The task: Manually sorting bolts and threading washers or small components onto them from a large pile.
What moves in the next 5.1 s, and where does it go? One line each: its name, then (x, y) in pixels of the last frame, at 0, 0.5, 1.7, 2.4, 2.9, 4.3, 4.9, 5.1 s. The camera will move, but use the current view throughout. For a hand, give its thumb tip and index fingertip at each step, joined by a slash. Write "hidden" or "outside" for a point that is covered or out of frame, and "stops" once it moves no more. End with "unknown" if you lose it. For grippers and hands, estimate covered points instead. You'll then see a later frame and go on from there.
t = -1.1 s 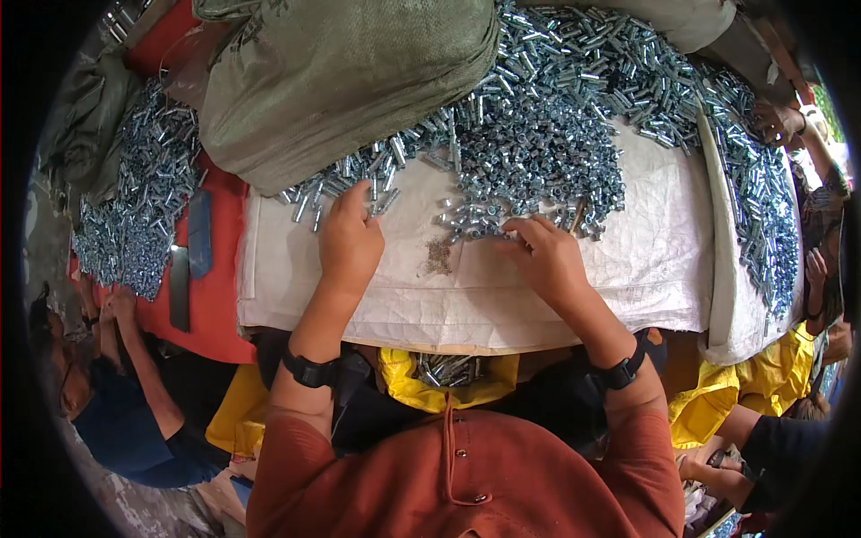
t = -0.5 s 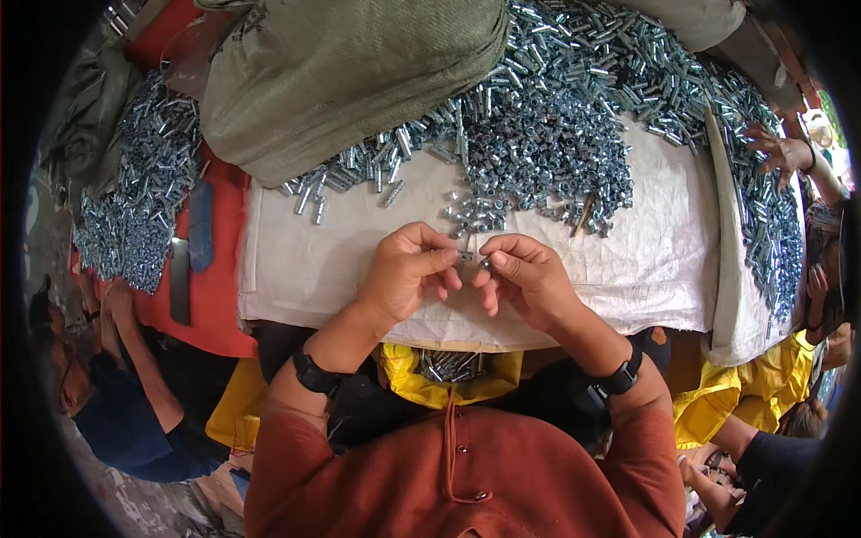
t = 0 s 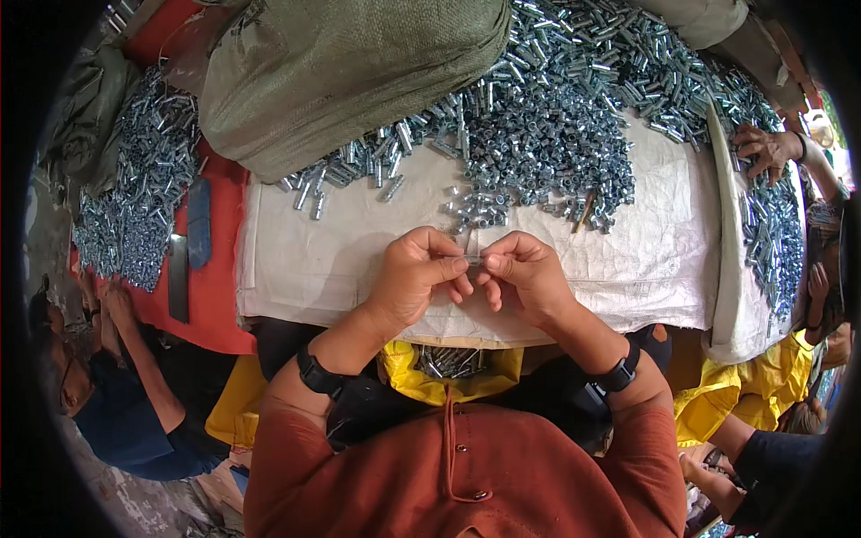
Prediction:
silver metal sleeve: (472, 260) (457, 280) hidden hidden hidden hidden hidden hidden
silver metal sleeve: (393, 188) hidden (474, 252) (475, 260) hidden hidden hidden hidden
silver metal sleeve: hidden hidden hidden hidden (378, 178) (475, 259) (461, 330) hidden
left hand: (463, 262)/(458, 253) (411, 205)/(411, 189) (453, 243)/(454, 239) (463, 257)/(462, 251) (382, 189)/(378, 168) (462, 267)/(467, 259) (404, 168)/(385, 137) (419, 154)/(404, 117)
right hand: (491, 257)/(486, 255) (482, 285)/(477, 280) (501, 245)/(493, 245) (490, 256)/(484, 251) (497, 261)/(496, 248) (493, 249)/(490, 251) (490, 284)/(473, 274) (487, 249)/(468, 230)

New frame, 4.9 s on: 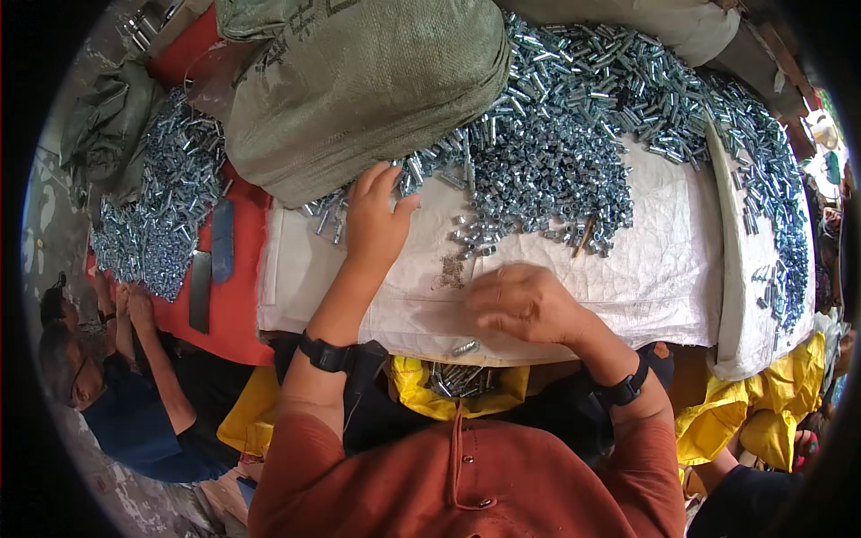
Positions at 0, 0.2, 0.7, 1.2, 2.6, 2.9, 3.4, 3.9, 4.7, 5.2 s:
silver metal sleeve: hidden hidden hidden hidden (460, 273) (468, 279) (469, 294) hidden hidden hidden
bunch of silver metal sleeves: (433, 159) (427, 153) (435, 167) (435, 163) (419, 215) stops
left hand: (415, 198)/(398, 169) (430, 185)/(415, 150) (443, 204)/(439, 195) (457, 196)/(450, 162) (467, 285)/(464, 271) (473, 291)/(472, 278) (472, 305)/(473, 293) (424, 245)/(423, 234) (468, 285)/(467, 274) (471, 293)/(469, 283)
right hand: (493, 306)/(477, 296) (491, 273)/(474, 255) (493, 270)/(479, 256) (494, 270)/(486, 258) (496, 266)/(487, 264) (493, 269)/(485, 272) (482, 289)/(478, 281) (484, 331)/(484, 322) (510, 276)/(497, 266) (501, 276)/(496, 276)

